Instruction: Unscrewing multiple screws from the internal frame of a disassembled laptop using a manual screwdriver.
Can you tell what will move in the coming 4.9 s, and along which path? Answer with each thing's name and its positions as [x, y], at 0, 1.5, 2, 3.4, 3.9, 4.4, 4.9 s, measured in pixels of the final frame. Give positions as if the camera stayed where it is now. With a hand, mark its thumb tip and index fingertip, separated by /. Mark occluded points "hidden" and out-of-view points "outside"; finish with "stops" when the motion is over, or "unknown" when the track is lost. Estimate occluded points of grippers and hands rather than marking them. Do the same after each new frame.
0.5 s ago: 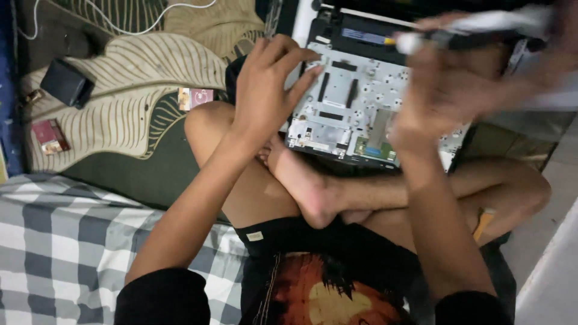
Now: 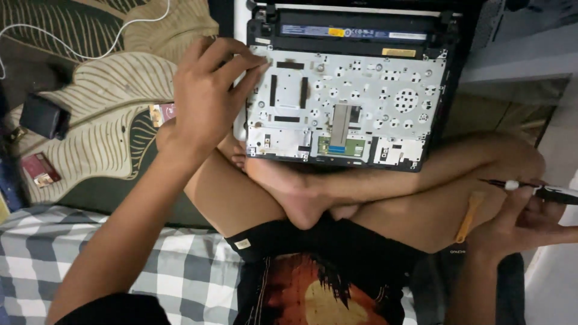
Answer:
black and white screwdriver: [545, 191] [543, 175] [545, 173] [274, 29] [273, 32] [276, 39] [273, 33]
left hand: [267, 61]/[259, 61] [257, 65]/[253, 61] [268, 63]/[255, 55] [264, 68]/[242, 36] stops
right hand: [529, 187]/outside [528, 174]/outside [556, 188]/[534, 167] [271, 40]/[288, 6] [270, 44]/[283, 10] [272, 51]/[275, 28] [261, 45]/[273, 11]

